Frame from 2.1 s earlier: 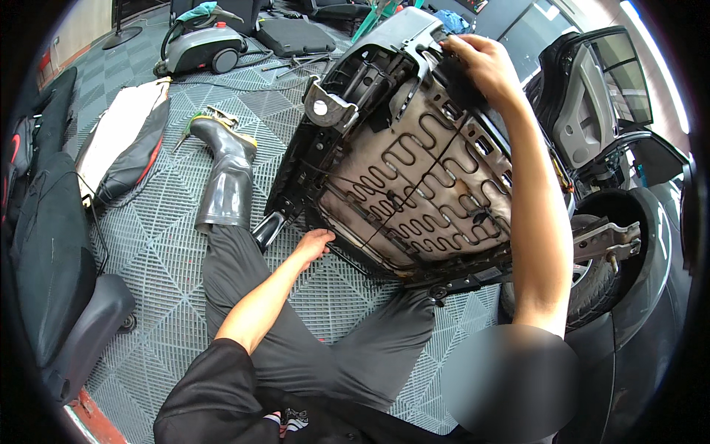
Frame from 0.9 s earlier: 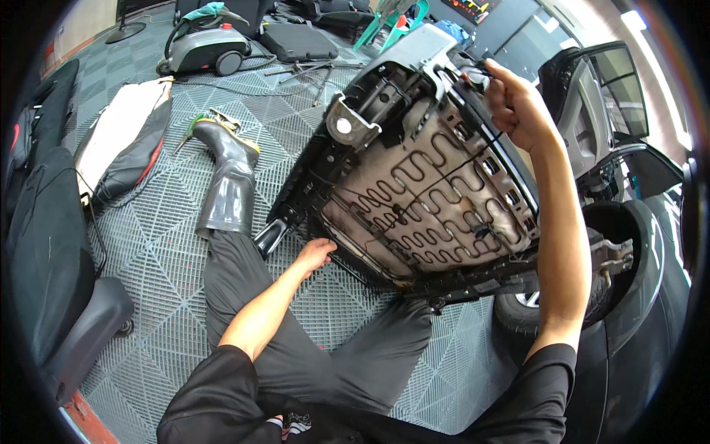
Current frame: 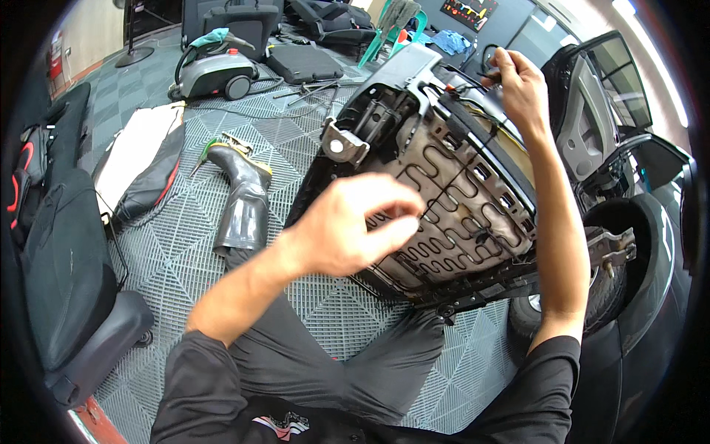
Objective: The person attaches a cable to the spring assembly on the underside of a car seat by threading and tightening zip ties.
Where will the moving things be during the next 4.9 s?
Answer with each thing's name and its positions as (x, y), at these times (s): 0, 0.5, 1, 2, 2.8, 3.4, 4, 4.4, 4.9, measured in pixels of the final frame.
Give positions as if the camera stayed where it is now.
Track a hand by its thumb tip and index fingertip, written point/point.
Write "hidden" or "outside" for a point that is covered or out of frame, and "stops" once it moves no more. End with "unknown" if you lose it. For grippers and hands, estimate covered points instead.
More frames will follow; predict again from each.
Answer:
thin black cord: (453, 183) (409, 216) (383, 252) (388, 252) (424, 249) (389, 308) (367, 310) (332, 307) (337, 302)
left hand: (406, 225)/(412, 208) (426, 103)/(439, 103) (331, 245)/(331, 242) (342, 255)/(335, 253) (357, 255)/(359, 243) (398, 331)/(397, 334) (364, 369)/(361, 368) (323, 361)/(319, 365) (321, 351)/(316, 357)
right hand: (497, 50)/(491, 59) (421, 153)/(417, 173) (400, 203)/(396, 192) (391, 201)/(389, 192) (455, 211)/(452, 196) (489, 242)/(495, 219) (400, 309)/(396, 304) (369, 298)/(367, 301) (381, 292)/(377, 305)

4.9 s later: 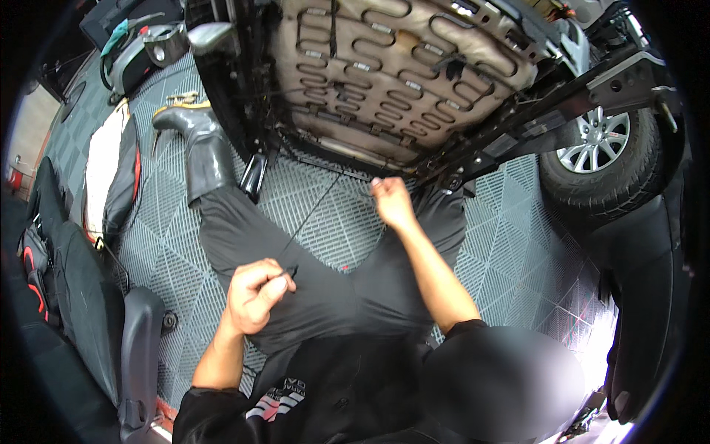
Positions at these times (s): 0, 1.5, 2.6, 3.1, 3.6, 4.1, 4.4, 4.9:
thin black cord: (314, 209) (394, 190) (383, 177) stops
left hand: (286, 280)/(290, 286) (393, 186)/(390, 182) (380, 181)/(376, 174) (380, 181)/(375, 179) (382, 185)/(375, 182) (384, 185)/(377, 183) (383, 184)/(378, 178) (384, 184)/(380, 179)
right hand: (376, 179)/(377, 196) (403, 179)/(388, 182) (389, 185)/(390, 181) (393, 183)/(393, 172) (394, 188)/(393, 181) stops

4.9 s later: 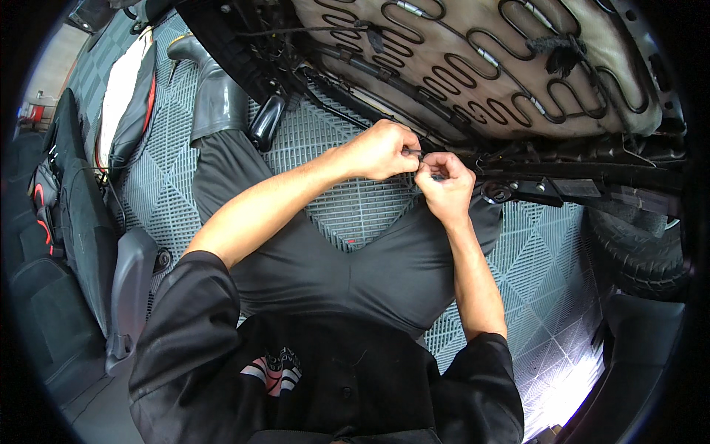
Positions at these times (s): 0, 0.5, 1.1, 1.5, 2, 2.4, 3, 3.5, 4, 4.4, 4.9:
thin black cord: (420, 155) (412, 159) (417, 161) (416, 164) (419, 162) (422, 162) (425, 160) (424, 164) (419, 161) (431, 162) (479, 160)
left hand: (413, 161)/(411, 153) (404, 166)/(397, 158) (407, 162)/(403, 155) (408, 167)/(405, 158) (407, 163)/(403, 157) (412, 158)/(410, 153) (413, 166)/(412, 154) (410, 162)/(408, 153) (408, 154)/(404, 148) (403, 151)/(405, 153) (410, 147)/(408, 151)
right hand: (421, 165)/(425, 161) (416, 172)/(419, 166) (418, 173)/(422, 169) (418, 179)/(424, 177) (422, 172)/(424, 164) (431, 165)/(432, 161) (428, 170)/(431, 166) (428, 177)/(432, 170) (433, 167)/(437, 161) (457, 181)/(464, 164) (570, 173)/(565, 146)

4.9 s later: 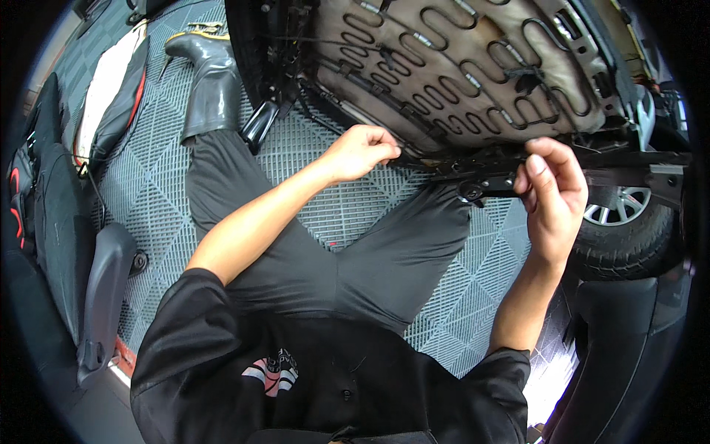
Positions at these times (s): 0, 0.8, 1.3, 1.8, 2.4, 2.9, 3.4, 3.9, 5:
thin black cord: (460, 159) (445, 151) (520, 169) (517, 164) (516, 147) (531, 134) (550, 138) (561, 167) (547, 171)
black seat cover strap with orange tab: hidden (643, 78) (643, 78) (653, 91) (652, 101) (628, 95) (633, 92) (658, 95) (650, 84)
left hand: (397, 152)/(394, 156) (368, 150)/(365, 151) unknown
right hand: (533, 159)/(528, 142) (537, 131)/(539, 124) (547, 133)/(541, 125) (546, 133)/(540, 123) (545, 112)/(537, 103) (578, 95)/(569, 86) (611, 114)/(604, 106) (594, 139)/(587, 132) (595, 154)/(589, 142)

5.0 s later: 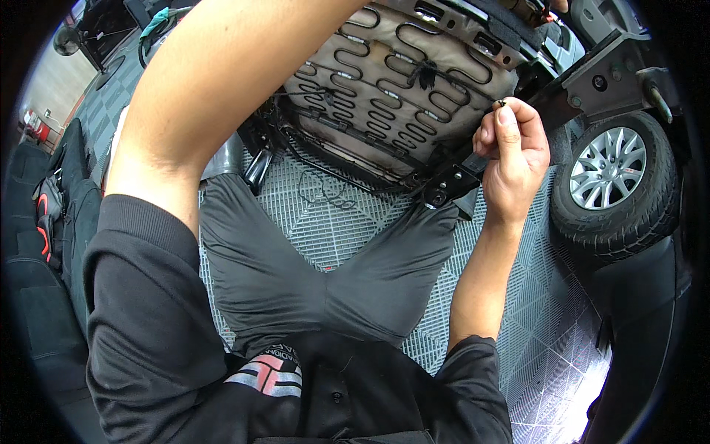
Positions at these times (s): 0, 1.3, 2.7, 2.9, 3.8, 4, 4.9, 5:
thin black cord: (460, 144) (469, 97) (496, 54) (498, 54) (493, 62) (490, 78) (509, 90) (509, 94)
black seat cover strap with orange tab: (549, 16) (526, 32) hidden hidden hidden (535, 27) (534, 41) (533, 41)
left hand: (564, 6)/outside (481, 60)/(492, 50) (492, 57)/(489, 49) (493, 57)/(491, 49) (499, 65)/(492, 52) (487, 81)/(483, 72) (517, 81)/(506, 86) (515, 79)/(504, 82)
right hand: (503, 109)/(497, 103) (500, 68)/(493, 60) (505, 57)/(503, 46) (504, 54)/(511, 57) (503, 47)/(518, 56) (497, 62)/(505, 48) (507, 99)/(519, 89) (499, 96)/(524, 92)

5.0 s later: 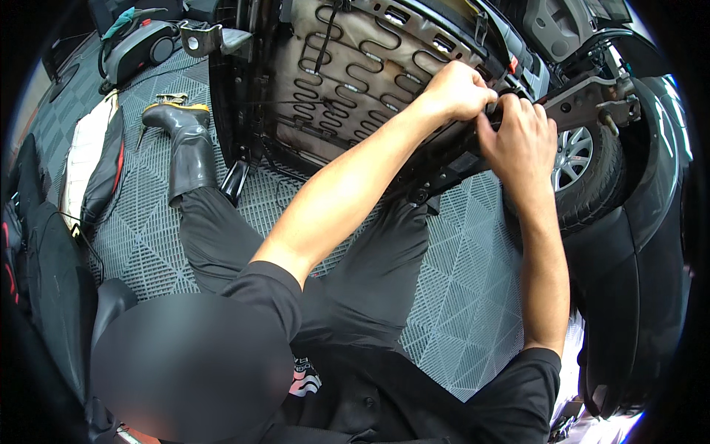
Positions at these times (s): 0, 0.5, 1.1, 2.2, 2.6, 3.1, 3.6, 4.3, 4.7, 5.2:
thin black cord: (490, 109) (474, 107) (455, 125) (464, 122) (460, 111) (455, 108) (464, 103) stops
black seat cover strap with orange tab: (511, 67) (511, 65) (514, 69) (510, 67) (499, 61) (493, 54) stops
left hand: (494, 96)/(483, 97) (475, 104)/(470, 118) (448, 129)/(445, 128) (457, 120)/(454, 118) (474, 101)/(456, 92) (465, 95)/(450, 84) (463, 94)/(451, 85) (463, 96)/(453, 86) (465, 96)/(458, 88) (466, 97)/(449, 88)
right hand: (486, 112)/(505, 109) (483, 98)/(485, 106) (459, 127)/(469, 137) (488, 127)/(475, 131) (457, 124)/(445, 130) (466, 126)/(458, 109) (463, 104)/(466, 106) (458, 101)/(467, 102) (460, 100)/(472, 101) (463, 106)/(467, 105)

